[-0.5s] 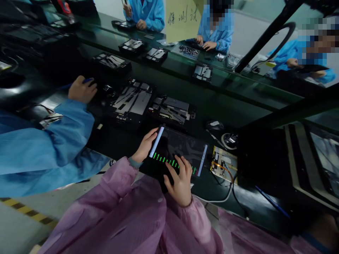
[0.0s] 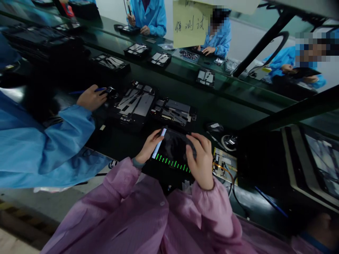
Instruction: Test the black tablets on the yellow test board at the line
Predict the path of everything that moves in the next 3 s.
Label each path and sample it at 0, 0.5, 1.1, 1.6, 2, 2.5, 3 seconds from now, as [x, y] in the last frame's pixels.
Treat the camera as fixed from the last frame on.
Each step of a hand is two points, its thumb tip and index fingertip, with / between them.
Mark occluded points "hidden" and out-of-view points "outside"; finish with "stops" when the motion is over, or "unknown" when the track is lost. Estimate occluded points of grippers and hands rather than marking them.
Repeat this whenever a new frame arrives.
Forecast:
clear protective screen film: [178, 151] [176, 151] [173, 180] [169, 185] [172, 182] [178, 165] [180, 153]
right hand: [188, 145]/[185, 136] [166, 126]/[165, 127] [194, 207]/[191, 210] [171, 215]/[168, 217] [167, 206]/[161, 207] [167, 177]/[161, 176] unknown

